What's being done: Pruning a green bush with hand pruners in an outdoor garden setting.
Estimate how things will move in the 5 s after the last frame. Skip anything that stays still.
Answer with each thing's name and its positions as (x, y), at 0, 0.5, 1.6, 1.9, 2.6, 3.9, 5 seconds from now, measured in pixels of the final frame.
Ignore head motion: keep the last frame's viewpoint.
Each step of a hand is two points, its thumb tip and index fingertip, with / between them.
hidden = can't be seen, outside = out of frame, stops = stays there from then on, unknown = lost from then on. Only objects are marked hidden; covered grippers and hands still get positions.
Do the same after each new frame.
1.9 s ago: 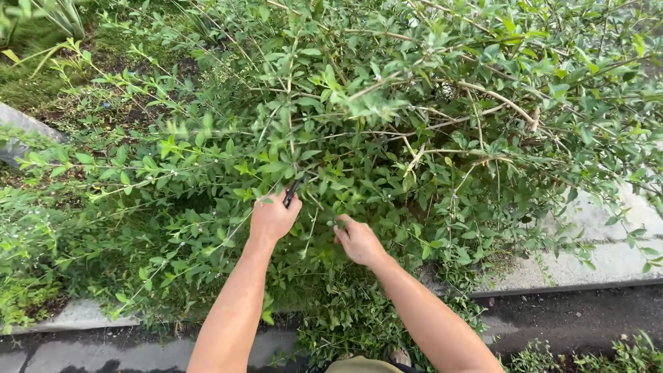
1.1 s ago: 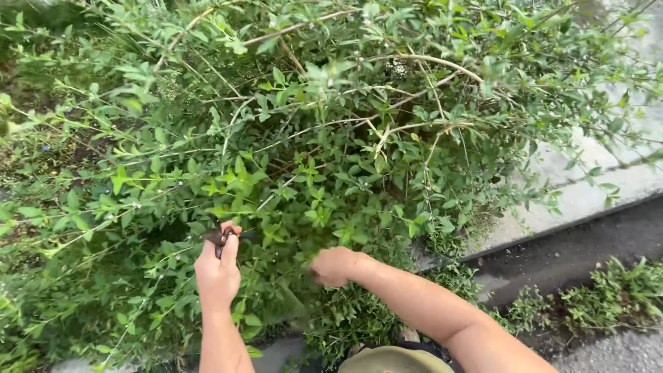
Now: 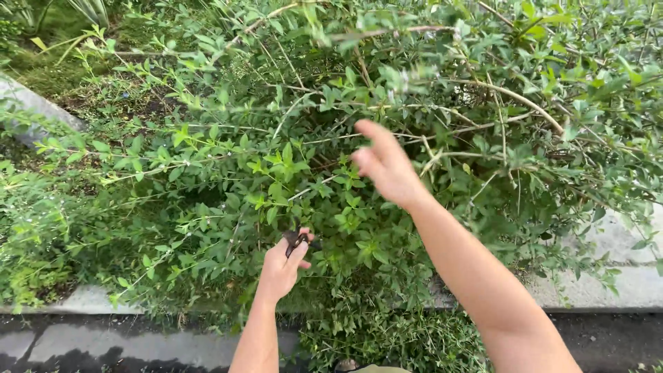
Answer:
black hand pruners: (294, 241) (286, 245) (349, 259) (345, 252) (295, 263) (283, 224) (366, 254)
long leafy flowering branch: (394, 85) (414, 136) (382, 83) (382, 83) (382, 83) (432, 158) (443, 195)
left hand: (302, 244)/(307, 230) (294, 245)/(298, 232) (364, 275)/(368, 261) (359, 264)/(362, 253) (308, 264)/(308, 252) (299, 221)/(303, 214) (347, 255)/(351, 250)
right hand: (358, 158)/(364, 122) (406, 140)/(402, 128) (376, 240)/(385, 217) (372, 230)/(364, 224) (323, 104)/(334, 104) (379, 206)/(378, 208) (383, 264)/(369, 269)

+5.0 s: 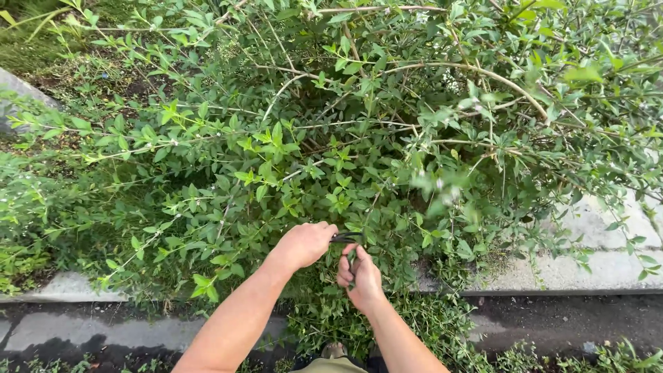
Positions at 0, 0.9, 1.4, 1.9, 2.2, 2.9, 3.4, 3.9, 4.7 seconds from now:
black hand pruners: (343, 237) (342, 236) (314, 214) (295, 226) (287, 218) (363, 202) (374, 215) (345, 207) (315, 220)
long leafy flowering branch: (414, 176) (368, 68) (368, 68) (360, 63) (377, 111) (429, 193) (433, 204) (421, 69) (421, 69)
left hand: (324, 239)/(328, 234) (337, 242)/(338, 236) (320, 220)/(317, 210) (301, 232)/(297, 219) (294, 223)/(289, 211) (347, 208)/(353, 202) (362, 221)/(363, 214) (351, 216)/(346, 207) (326, 227)/(319, 221)
right hand: (359, 247)/(347, 252) (355, 247)/(346, 257) (342, 174)/(351, 157) (367, 65)/(356, 64) (364, 123)/(353, 128) (398, 204)/(385, 204) (383, 217)/(377, 224) (367, 222)/(360, 222) (368, 233)/(368, 239)

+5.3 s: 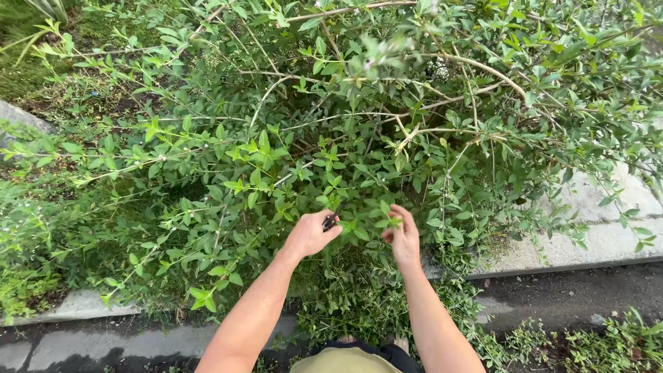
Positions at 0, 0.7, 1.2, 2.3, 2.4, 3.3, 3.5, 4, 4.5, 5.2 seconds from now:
black hand pruners: (330, 221) (358, 234) (371, 248) (374, 235) (386, 233) (384, 220) (388, 220) (428, 211) (441, 218) (430, 227)
small leafy sprig: (383, 216) (374, 237) (386, 252) hidden hidden hidden hidden hidden hidden hidden
left hand: (340, 229)/(334, 223) (356, 243)/(358, 233) (375, 260)/(373, 256) (383, 239)/(376, 231) (391, 239)/(385, 227) (395, 229)/(387, 220) (399, 228)/(390, 222) (439, 222)/(429, 215) (455, 227)/(442, 219) (433, 238)/(426, 226)
right hand: (396, 218)/(392, 209) (383, 237)/(385, 234) (386, 250)/(393, 246) (418, 223)/(412, 221) (416, 227)/(412, 225) (412, 241)/(412, 238) (421, 234)/(422, 229) (467, 222)/(464, 214) (493, 210)/(489, 208) (450, 234)/(454, 245)

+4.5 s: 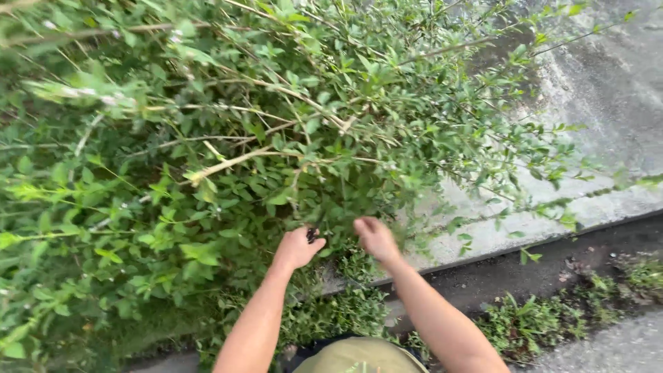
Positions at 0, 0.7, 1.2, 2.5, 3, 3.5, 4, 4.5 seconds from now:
black hand pruners: (313, 234) (308, 244) (291, 243) (296, 217) (294, 221) (301, 217) (279, 223) (287, 226)
left hand: (324, 242)/(315, 235) (311, 254)/(305, 243) (297, 249)/(288, 244) (299, 229)/(292, 220) (299, 229)/(289, 223) (305, 226)/(296, 222) (290, 231)/(284, 228) (298, 233)/(293, 230)
right hand: (357, 222)/(358, 220) (322, 248)/(328, 258) (318, 247)/(326, 255) (311, 217)/(314, 217) (316, 219)/(316, 217) (318, 220)/(318, 217) (308, 228)/(314, 220) (351, 230)/(364, 212)

